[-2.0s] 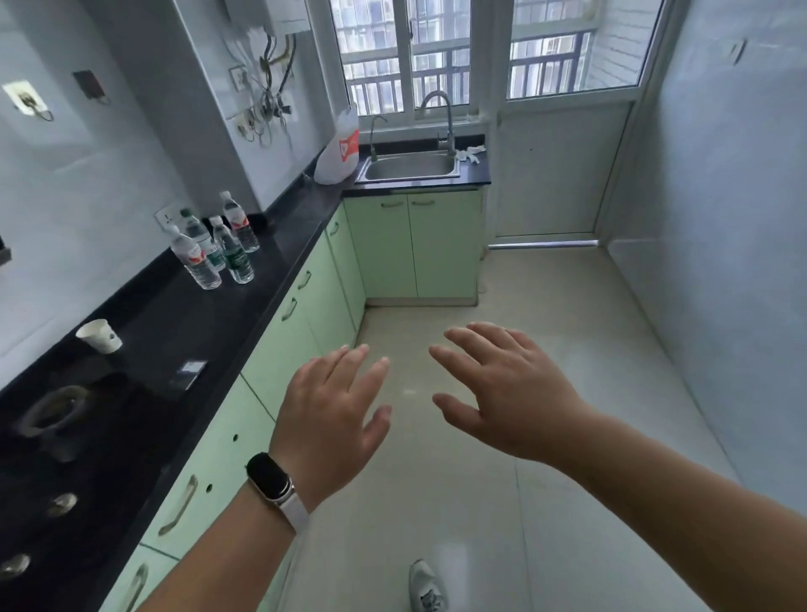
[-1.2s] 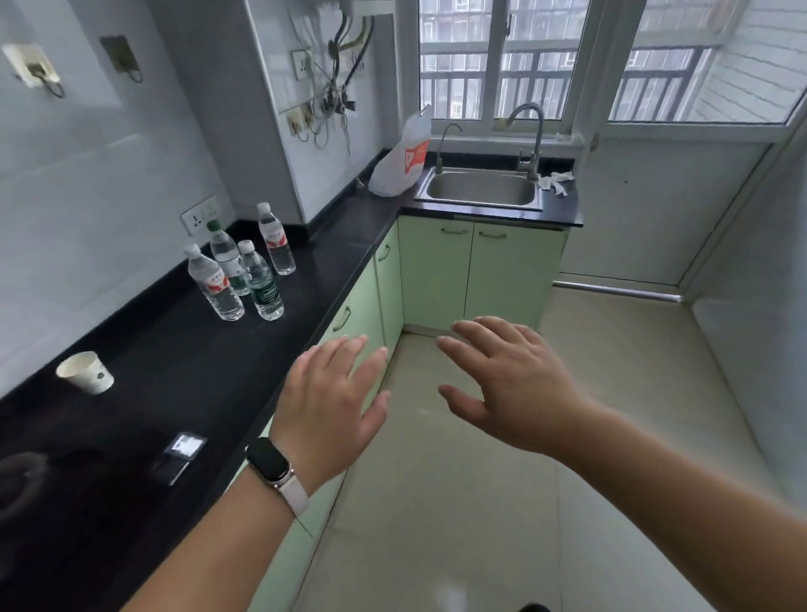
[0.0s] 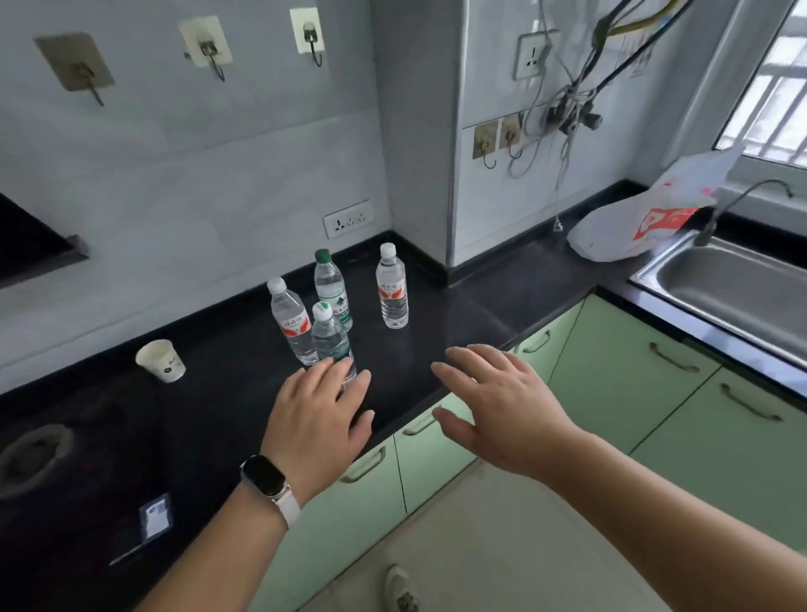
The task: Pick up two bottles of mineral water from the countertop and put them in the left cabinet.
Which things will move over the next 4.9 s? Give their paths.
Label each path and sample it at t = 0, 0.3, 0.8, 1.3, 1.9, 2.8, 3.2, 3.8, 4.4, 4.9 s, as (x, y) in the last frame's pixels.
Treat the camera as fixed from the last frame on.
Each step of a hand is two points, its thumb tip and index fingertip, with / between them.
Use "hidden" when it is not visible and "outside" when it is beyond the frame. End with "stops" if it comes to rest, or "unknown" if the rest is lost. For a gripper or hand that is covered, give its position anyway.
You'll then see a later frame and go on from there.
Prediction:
dark-green-label water bottle with white cap: (332, 341) (332, 341) (332, 341) (330, 349) (327, 353) (215, 548) outside hidden hidden hidden
red-label water bottle with white cap: (392, 288) (392, 288) (392, 288) (393, 281) (389, 286) (298, 400) outside outside hidden hidden
left hand: (364, 412)/(355, 380) (328, 344)/(318, 327) (342, 349)/(314, 332) (350, 341)/(324, 330) (353, 337)/(319, 339) (248, 512)/(181, 543) outside unknown
right hand: (439, 412)/(442, 373) (407, 338)/(413, 314) (402, 299)/(408, 278) (400, 290)/(399, 269) (389, 296)/(387, 278) (306, 425)/(288, 386) outside outside unknown

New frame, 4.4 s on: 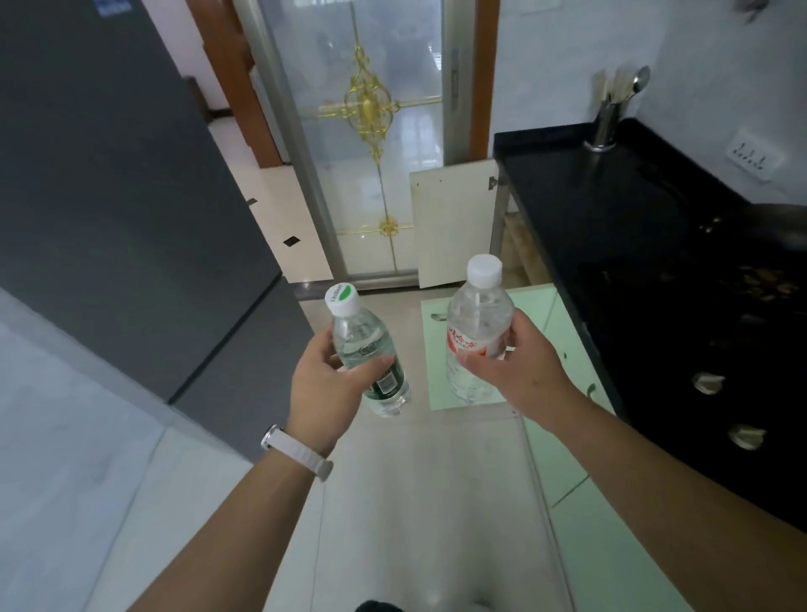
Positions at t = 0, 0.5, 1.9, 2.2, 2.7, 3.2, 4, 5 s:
dark-green-label water bottle with white cap: (369, 352) (297, 279) (384, 150) (425, 145) (448, 140) (452, 142) (477, 207) (505, 210)
red-label water bottle with white cap: (478, 331) (378, 261) (433, 147) (466, 147) (477, 151) (472, 147) (490, 223) (522, 230)
left hand: (386, 361)/(363, 332) (308, 285)/(295, 264) (389, 158)/(387, 146) (428, 154)/(429, 141) (450, 147)/(457, 138) (451, 149)/(461, 143) (478, 217)/(484, 207) (511, 215)/(514, 205)
right hand: (454, 355)/(477, 311) (359, 278)/(381, 253) (422, 160)/(434, 144) (453, 156)/(470, 144) (465, 155)/(487, 151) (463, 151)/(478, 149) (480, 225)/(496, 226) (516, 231)/(530, 228)

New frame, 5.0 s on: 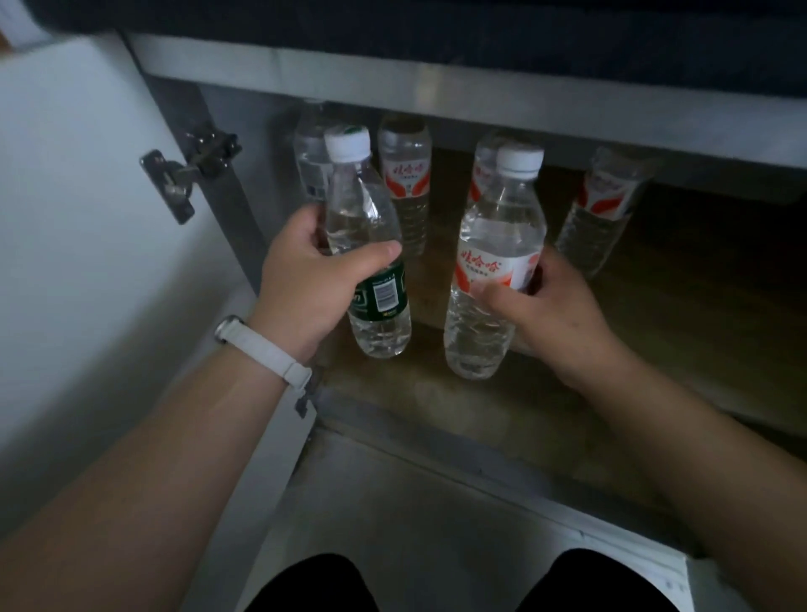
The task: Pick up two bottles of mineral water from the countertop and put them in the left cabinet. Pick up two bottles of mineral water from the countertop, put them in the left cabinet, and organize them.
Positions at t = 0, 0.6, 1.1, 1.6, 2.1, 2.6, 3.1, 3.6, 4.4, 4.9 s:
dark-green-label water bottle with white cap: (368, 246) (437, 207) (437, 214) (436, 215) hidden hidden hidden hidden hidden hidden
red-label water bottle with white cap: (494, 265) (533, 225) (542, 233) (538, 238) hidden hidden hidden hidden hidden hidden
left hand: (396, 247)/(366, 210) (465, 186)/(438, 162) (461, 202)/(434, 177) (435, 302)/(419, 244) (381, 362)/(360, 292) unknown
right hand: (473, 285)/(493, 244) (512, 234)/(535, 194) (516, 249)/(540, 205) (537, 288)/(546, 268) (732, 304)/(659, 244) unknown

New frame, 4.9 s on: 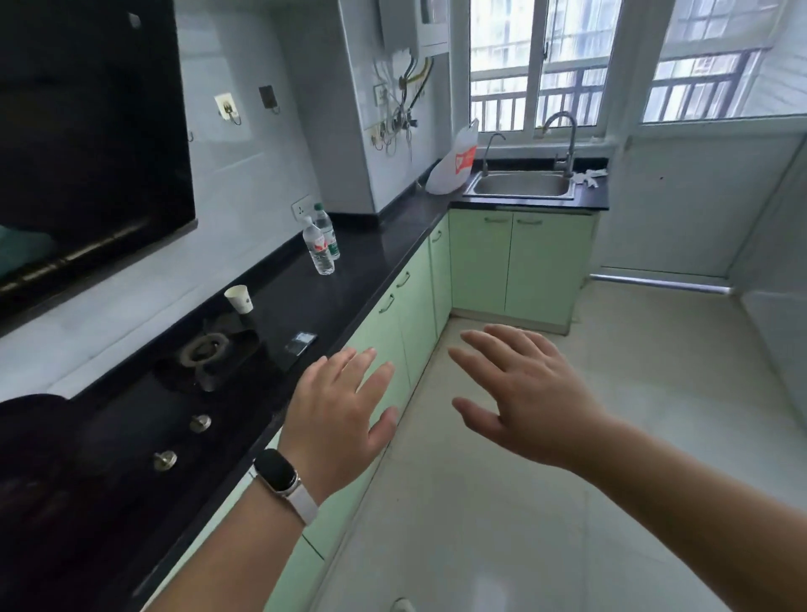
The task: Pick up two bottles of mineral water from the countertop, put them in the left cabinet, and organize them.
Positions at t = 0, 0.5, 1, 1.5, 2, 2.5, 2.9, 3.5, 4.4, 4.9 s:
left hand: (387, 406)/(379, 370) (377, 296)/(377, 278) (387, 251)/(387, 238) (429, 202)/(423, 195) (407, 200)/(398, 196) (362, 206)/(354, 204) (339, 219)/(329, 222) (329, 244)/(316, 253) (324, 247)/(306, 246) (330, 237)/(315, 237)
right hand: (460, 401)/(461, 355) (417, 295)/(426, 271) (416, 253)/(424, 239) (454, 203)/(454, 193) (438, 187)/(434, 183) (385, 186)/(382, 183) (359, 197)/(355, 197) (341, 220)/(331, 220) (330, 238)/(320, 237) (331, 226)/(322, 225)

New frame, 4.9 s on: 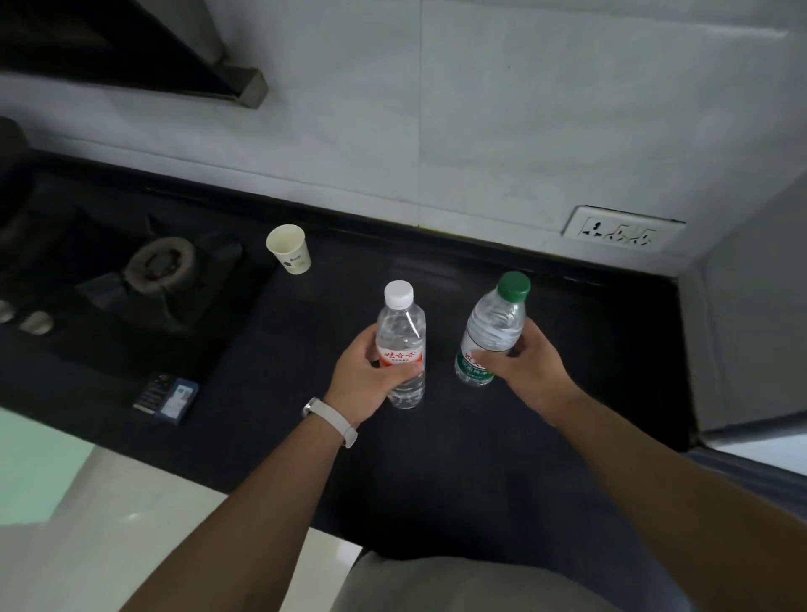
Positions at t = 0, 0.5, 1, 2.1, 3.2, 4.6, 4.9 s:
red-label water bottle with white cap: (401, 346) (338, 448) outside outside outside outside outside
green-capped water bottle: (490, 331) (473, 389) (305, 516) outside outside outside outside
left hand: (419, 368)/(404, 331) (369, 460)/(328, 420) outside outside outside outside outside
right hand: (471, 354)/(490, 323) (458, 429)/(467, 374) (298, 566)/(298, 502) outside outside outside outside

